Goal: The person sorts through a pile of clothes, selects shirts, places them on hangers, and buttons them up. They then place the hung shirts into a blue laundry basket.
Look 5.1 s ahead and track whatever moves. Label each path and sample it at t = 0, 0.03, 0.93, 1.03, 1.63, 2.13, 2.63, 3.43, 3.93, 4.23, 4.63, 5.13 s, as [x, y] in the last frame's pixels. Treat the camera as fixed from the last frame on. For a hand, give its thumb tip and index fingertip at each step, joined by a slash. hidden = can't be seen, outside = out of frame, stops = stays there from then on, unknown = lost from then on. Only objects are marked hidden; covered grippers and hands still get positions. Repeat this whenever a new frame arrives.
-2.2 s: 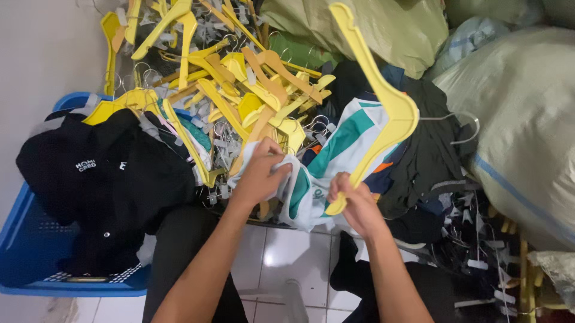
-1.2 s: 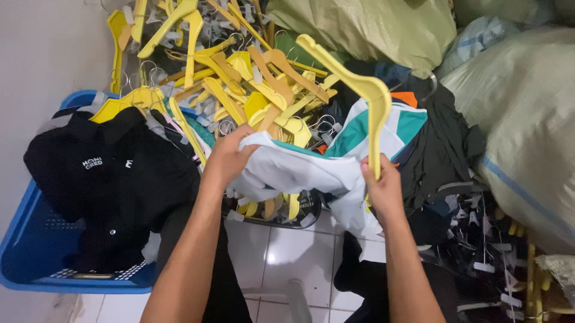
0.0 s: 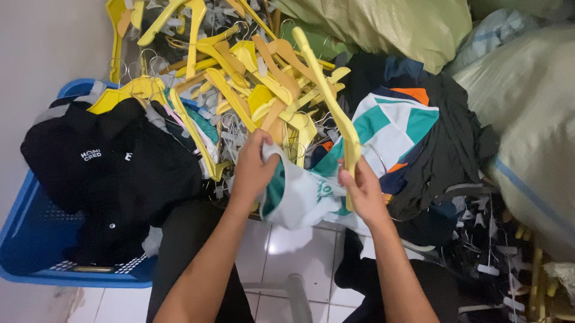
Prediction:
white and teal T-shirt: [337, 175] [334, 175] [349, 160] [346, 161] [346, 161] [350, 161] [351, 163] [345, 164] [338, 161] [337, 161] [338, 163] [329, 188]
yellow plastic hanger: [346, 133] [346, 133] [313, 148] [310, 153] [307, 157] [293, 172] [311, 170] [314, 178] [310, 183] [312, 185] [315, 185] [342, 173]
left hand: [273, 155]/[267, 143] [274, 156]/[269, 144] [273, 146]/[264, 145] [268, 142]/[260, 141] [270, 139]/[264, 142] [272, 137]/[270, 140] [258, 133]/[256, 136] [251, 130]/[250, 124] [234, 127]/[237, 123] [233, 127]/[242, 125] [249, 131]/[240, 136] [292, 162]/[306, 147]
right hand: [340, 174]/[339, 162] [339, 173]/[338, 161] [289, 186]/[291, 184] [292, 189]/[295, 188] [307, 196]/[311, 190] [299, 199]/[302, 189] [310, 196]/[313, 191] [323, 201]/[325, 193] [321, 200]/[332, 198] [326, 201]/[336, 201] [327, 200]/[337, 201] [336, 185]/[338, 179]

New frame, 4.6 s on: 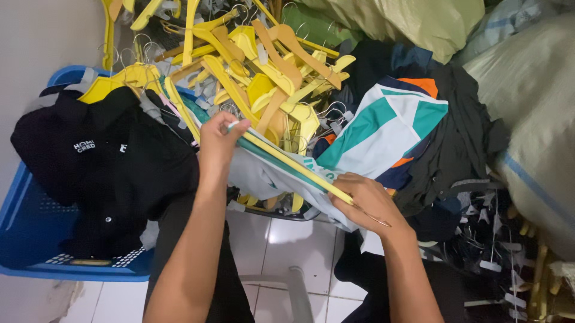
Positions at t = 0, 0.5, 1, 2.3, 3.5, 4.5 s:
white and teal T-shirt: [343, 157] [334, 184] [328, 183] [323, 168] [302, 212] [312, 182]
yellow plastic hanger: [319, 180] [348, 168] [352, 147] [372, 125] [302, 145] [383, 125]
left hand: [250, 122]/[240, 128] [295, 156]/[311, 141] [283, 155]/[277, 137] [290, 141]/[287, 120] [280, 205]/[313, 167] [256, 146]/[257, 134]
right hand: [332, 197]/[342, 197] [341, 181]/[343, 174] [350, 180]/[365, 150] [397, 168]/[403, 157] [348, 149]/[323, 102] [397, 155]/[402, 138]

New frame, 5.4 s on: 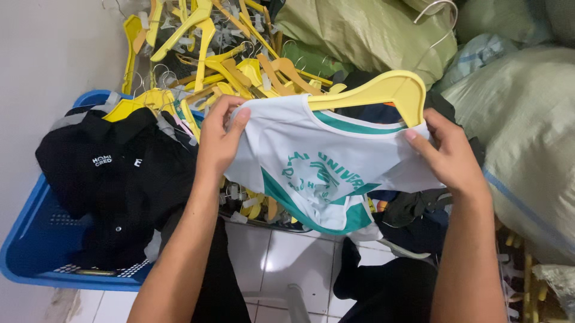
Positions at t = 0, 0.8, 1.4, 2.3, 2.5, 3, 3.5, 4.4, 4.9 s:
white and teal T-shirt: [319, 166] [337, 133] [331, 113] [303, 97] [240, 91] [114, 164] [128, 177] [131, 176] [138, 181]
yellow plastic hanger: [395, 90] [455, 24] outside outside outside [98, 71] [119, 101] [118, 119] [118, 119]
left hand: [249, 111]/[245, 107] [244, 61]/[233, 53] [285, 153]/[294, 151] [225, 128]/[205, 93] [163, 124]/[124, 73] [76, 212]/[55, 199] [101, 240]/[95, 216] [161, 240]/[146, 212] [139, 230]/[119, 229]
right hand: [404, 135]/[407, 124] [449, 93]/[450, 75] [443, 71]/[437, 55] [393, 48]/[386, 40] [325, 41]/[315, 37] [135, 109]/[138, 113] [143, 125]/[152, 123] [160, 182]/[159, 176] [160, 163]/[149, 149]

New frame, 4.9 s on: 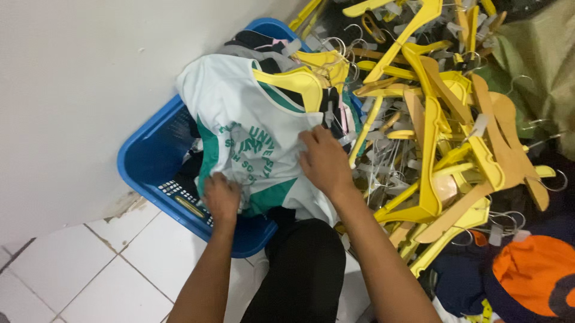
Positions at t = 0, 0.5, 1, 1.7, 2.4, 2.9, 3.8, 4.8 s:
white and teal T-shirt: [254, 144] [255, 150] [242, 156] stops
navy and orange jersey: [526, 274] [526, 274] [526, 274] [526, 271] [538, 297] [509, 318] [446, 303] [432, 276]
light brown wooden hanger: [505, 164] [505, 164] [505, 164] [505, 164] [505, 164] [505, 164] [505, 164] [531, 174]
left hand: [227, 187]/[212, 176] [226, 181]/[223, 177] [391, 259]/[397, 246] outside [521, 294]/[538, 287] outside [448, 317]/[467, 290] [450, 253]/[462, 248]
right hand: [305, 158]/[303, 136] [316, 166]/[314, 145] [446, 280]/[445, 272] outside/[541, 317] outside outside [475, 318]/[483, 316] [469, 214]/[477, 213]

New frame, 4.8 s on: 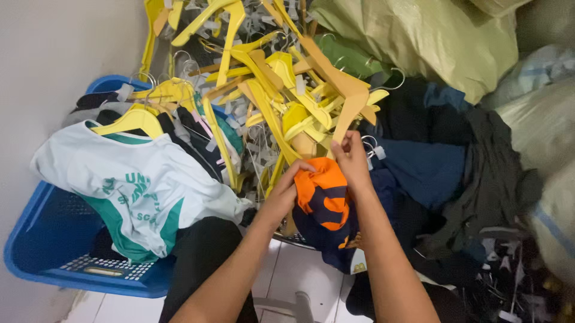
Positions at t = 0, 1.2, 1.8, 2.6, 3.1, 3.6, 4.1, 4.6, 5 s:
navy and orange jersey: [328, 206] [361, 229] [370, 213] [351, 206] [343, 206] [326, 211] [327, 202] [349, 208] [340, 212]
light brown wooden hanger: [354, 92] [472, 181] [551, 191] [488, 156] [452, 200] [374, 174] [361, 173] [521, 191] [530, 218]
left hand: [306, 181]/[313, 173] [308, 225]/[311, 208] [323, 175]/[339, 145] [307, 180]/[308, 148] [293, 173]/[300, 135] [307, 199]/[299, 150] [308, 188]/[290, 148] [309, 173]/[310, 137] [302, 164]/[308, 140]
right hand: [332, 143]/[340, 139] [402, 200]/[419, 205] [409, 223]/[440, 207] [443, 197]/[421, 202] [407, 200]/[409, 197] [354, 205]/[357, 197] [331, 208]/[344, 193] [411, 201]/[446, 198] [458, 214]/[439, 204]

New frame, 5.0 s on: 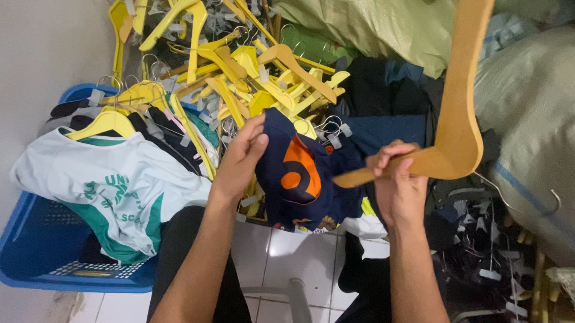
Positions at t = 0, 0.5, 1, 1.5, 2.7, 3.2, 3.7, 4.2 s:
navy and orange jersey: [305, 175] [303, 175] [300, 178] [299, 180] [300, 181] [301, 179] [299, 181] [295, 182]
light brown wooden hanger: [456, 148] [357, 153] [348, 164] [346, 157] [348, 157] [345, 161] [335, 150] [323, 149]
left hand: [266, 136]/[270, 115] [266, 140]/[271, 118] [255, 135]/[261, 112] [241, 134]/[245, 108] [257, 133]/[262, 112] [261, 133]/[269, 109] [254, 129]/[260, 124] [230, 127]/[238, 123]
right hand: [405, 159]/[390, 154] [334, 165]/[326, 155] [335, 175]/[328, 166] [331, 169]/[334, 166] [334, 160]/[339, 157] [331, 164]/[337, 161] [331, 175]/[342, 150] [341, 162]/[345, 155]

